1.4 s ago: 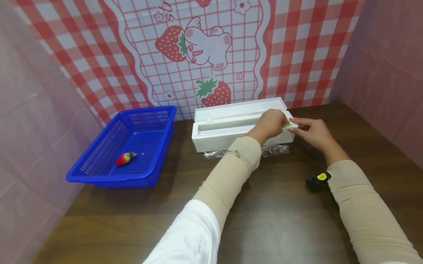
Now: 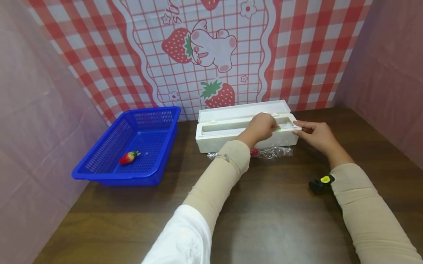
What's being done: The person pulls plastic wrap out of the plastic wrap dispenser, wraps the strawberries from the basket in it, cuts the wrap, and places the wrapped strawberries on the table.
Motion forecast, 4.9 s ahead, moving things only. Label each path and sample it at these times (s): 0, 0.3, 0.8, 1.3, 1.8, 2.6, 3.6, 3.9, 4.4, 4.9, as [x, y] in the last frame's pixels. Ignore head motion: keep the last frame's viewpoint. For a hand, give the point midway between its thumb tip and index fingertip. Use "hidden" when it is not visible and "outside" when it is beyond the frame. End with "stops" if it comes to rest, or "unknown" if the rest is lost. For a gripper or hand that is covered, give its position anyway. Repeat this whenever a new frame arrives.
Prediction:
green sliding cutter: [278, 128] [276, 127] [273, 128] [266, 129] [259, 130] [252, 130] [248, 131] [247, 131] [245, 131] [241, 132]
left hand: [279, 129] [278, 128] [275, 129] [267, 129] [261, 130] [255, 130] [251, 131] [250, 130] [248, 130] [244, 131]

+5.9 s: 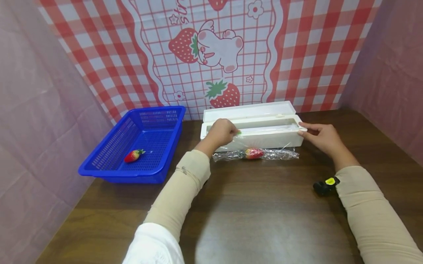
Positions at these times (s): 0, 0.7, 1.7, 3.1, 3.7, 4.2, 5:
green sliding cutter: [238, 133] [233, 134] [228, 134] [224, 134] [223, 135] [221, 134] [214, 135]
left hand: [242, 132] [236, 133] [232, 133] [228, 134] [227, 134] [225, 134] [218, 134]

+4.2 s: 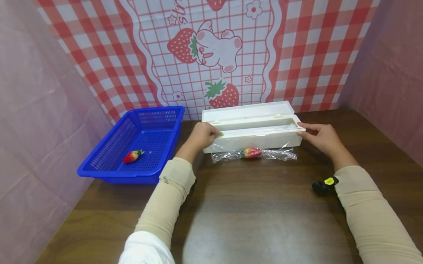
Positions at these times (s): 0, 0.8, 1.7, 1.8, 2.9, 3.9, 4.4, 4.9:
strawberry in clear plastic wrap: [252, 153] [252, 153] [252, 153] [252, 153] [252, 153] [257, 155] [259, 161] [258, 175]
green sliding cutter: [220, 134] [213, 135] [210, 136] [209, 136] [207, 136] stops
left hand: [224, 134] [217, 134] [212, 135] [213, 135] [210, 135] [255, 156] [257, 162] [259, 171]

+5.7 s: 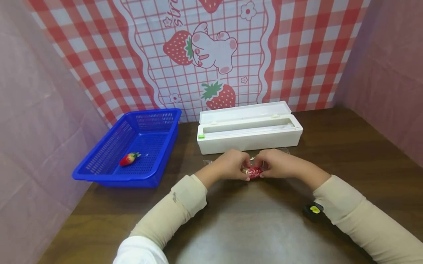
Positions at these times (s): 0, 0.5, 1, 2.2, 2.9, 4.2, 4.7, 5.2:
strawberry in clear plastic wrap: [253, 172] [252, 169] [253, 163] [248, 159] [255, 142] [245, 143] [237, 132] [240, 131]
left hand: [253, 172] [251, 167] [251, 160] [242, 146] [236, 140] [248, 139] [242, 130] [243, 128]
right hand: [262, 172] [262, 167] [262, 156] [251, 160] [256, 144] [244, 144] [260, 126] [253, 125]

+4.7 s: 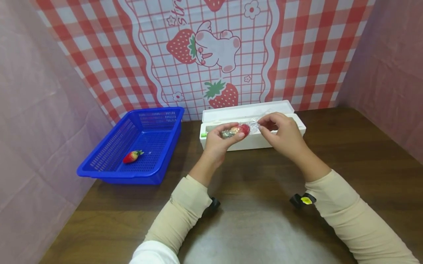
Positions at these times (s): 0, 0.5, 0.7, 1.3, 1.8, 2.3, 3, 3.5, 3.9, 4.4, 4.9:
strawberry in clear plastic wrap: [240, 131] [243, 129] [245, 129] [250, 129] [251, 129] [252, 127] [247, 136] [247, 137] [248, 132] [250, 133] [261, 133]
right hand: [263, 125] [256, 124] [255, 123] [258, 126] [262, 124] [261, 125] [255, 133] [254, 133] [255, 129] [256, 133] [268, 134]

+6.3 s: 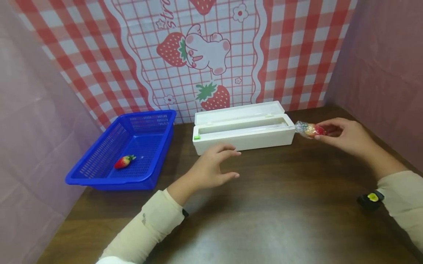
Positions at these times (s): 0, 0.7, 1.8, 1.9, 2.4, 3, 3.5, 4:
strawberry in clear plastic wrap: [313, 131] [322, 136] [314, 138] hidden hidden hidden hidden hidden
left hand: [243, 164] [239, 166] [222, 143] [220, 138] [223, 125] [224, 131] [220, 131] [208, 130]
right hand: [319, 132] [331, 138] [304, 122] [293, 122] [280, 125] [282, 120] [279, 117] [279, 117]

